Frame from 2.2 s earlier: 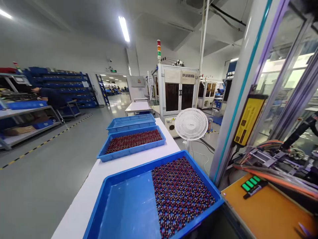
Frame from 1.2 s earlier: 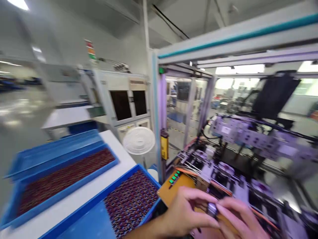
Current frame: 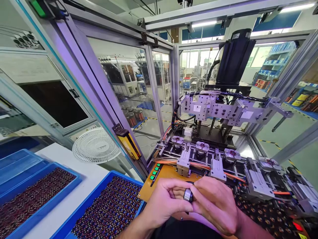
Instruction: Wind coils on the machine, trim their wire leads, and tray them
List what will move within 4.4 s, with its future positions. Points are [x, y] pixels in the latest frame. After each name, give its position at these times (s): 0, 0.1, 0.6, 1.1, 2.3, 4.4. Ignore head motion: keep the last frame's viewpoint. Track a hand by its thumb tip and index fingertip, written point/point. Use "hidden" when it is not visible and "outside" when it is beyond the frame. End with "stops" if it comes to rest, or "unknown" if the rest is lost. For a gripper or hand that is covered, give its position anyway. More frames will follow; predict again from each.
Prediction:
wire cutters with black and green handles: [191, 183] [191, 183] [191, 183] [191, 183] [191, 183] [181, 180]
bare black stator core: [188, 195] [191, 194] [194, 205] [192, 204] [224, 207] hidden
left hand: [198, 214]/[194, 189] [200, 210]/[193, 187] [196, 212]/[199, 200] [187, 200]/[193, 189] [191, 216]/[188, 212] [175, 192]/[182, 190]
right hand: [195, 206]/[192, 192] [196, 202]/[193, 190] [201, 206]/[196, 201] [196, 207]/[193, 200] [223, 220]/[218, 212] [194, 175]/[186, 186]

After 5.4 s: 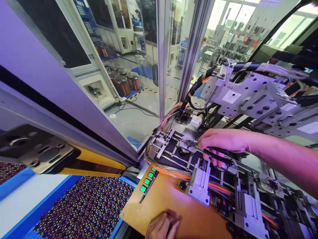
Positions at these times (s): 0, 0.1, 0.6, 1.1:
wire cutters with black and green handles: [216, 153] [215, 153] [213, 152] [274, 171]
right hand: [198, 151]/[203, 156] [199, 150]/[203, 156] [196, 149]/[203, 154] [243, 168]/[251, 174]

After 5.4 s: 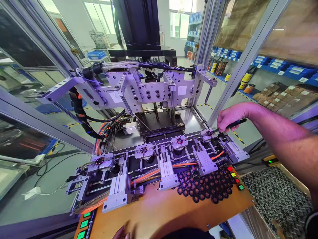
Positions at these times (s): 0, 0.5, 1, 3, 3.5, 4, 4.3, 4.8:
wire cutters with black and green handles: [233, 125] [229, 127] [198, 177] [166, 207] stops
copper-wound stator coil: [100, 160] [100, 160] [100, 160] hidden [102, 159] [95, 164] [81, 191] outside
copper-wound stator coil: [144, 150] [144, 150] [144, 150] [140, 151] [130, 193] [136, 211] [138, 211] [139, 236]
right hand: [217, 132]/[224, 132] [214, 132]/[222, 133] [205, 206]/[185, 181] [137, 159]/[139, 155] [123, 208]/[121, 211] [138, 215]/[119, 219] [138, 218]/[122, 212] outside

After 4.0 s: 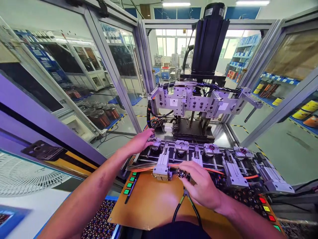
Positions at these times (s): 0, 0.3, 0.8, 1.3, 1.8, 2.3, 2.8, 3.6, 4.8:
copper-wound stator coil: [154, 140] [153, 149] [156, 196] [148, 200] [151, 195] stops
copper-wound stator coil: [181, 173] [181, 175] [180, 189] [170, 205] [157, 195] stops
copper-wound stator coil: [212, 147] [212, 147] [212, 147] [212, 147] [212, 147] [210, 147] [210, 149] [141, 215] [151, 205]
copper-wound stator coil: [243, 151] [243, 151] [243, 151] [243, 151] [243, 151] [242, 151] [238, 152] [196, 214] [155, 204]
left hand: [155, 142]/[155, 137] [156, 152]/[157, 154] [156, 200]/[148, 199] [153, 202]/[147, 192] [150, 202]/[145, 192] [213, 153]/[212, 147] [214, 152]/[213, 149] [145, 214]/[148, 219] [153, 219]/[152, 204]
right hand: [185, 175]/[177, 169] [182, 178]/[178, 167] [180, 195]/[176, 185] [165, 209]/[165, 203] [193, 210]/[187, 200] [240, 153]/[241, 150] [237, 154]/[238, 152] [198, 218]/[196, 222] [205, 199]/[206, 200]

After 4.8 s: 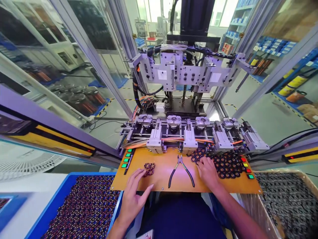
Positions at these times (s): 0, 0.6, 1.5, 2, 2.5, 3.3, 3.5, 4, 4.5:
bare black stator core: [198, 161] [166, 179] [139, 115] [138, 116] [144, 118] stops
bare black stator core: hidden hidden hidden hidden hidden hidden hidden [185, 166] [164, 172]
left hand: [150, 182]/[147, 171] [169, 184]/[170, 173] [154, 168]/[149, 156] [147, 167]/[147, 161] [148, 163]/[146, 159] [149, 125]/[147, 117] [149, 126]/[147, 118] [169, 173]/[171, 162] [168, 177]/[169, 165]
right hand: [196, 163]/[196, 164] [171, 181]/[166, 183] [137, 118]/[139, 116] [132, 115]/[140, 123] [149, 122]/[143, 124] [195, 185]/[188, 177] [202, 176]/[198, 171] [187, 168]/[185, 170] [170, 174]/[167, 177]

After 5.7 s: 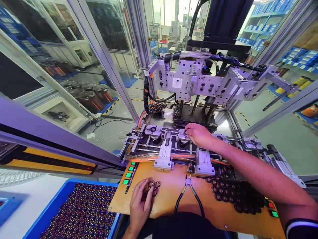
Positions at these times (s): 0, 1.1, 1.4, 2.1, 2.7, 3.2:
bare black stator core: hidden hidden hidden [213, 225] [210, 185] [220, 137]
left hand: [151, 188]/[150, 180] [192, 144]/[192, 137] [188, 146]/[190, 136] [217, 234]/[218, 216] [192, 211]/[191, 194] [164, 198]/[166, 190]
right hand: [184, 135]/[186, 135] [245, 207]/[240, 198] [241, 223]/[231, 210] [219, 235]/[213, 234] [214, 186]/[209, 188] [222, 138]/[219, 141]

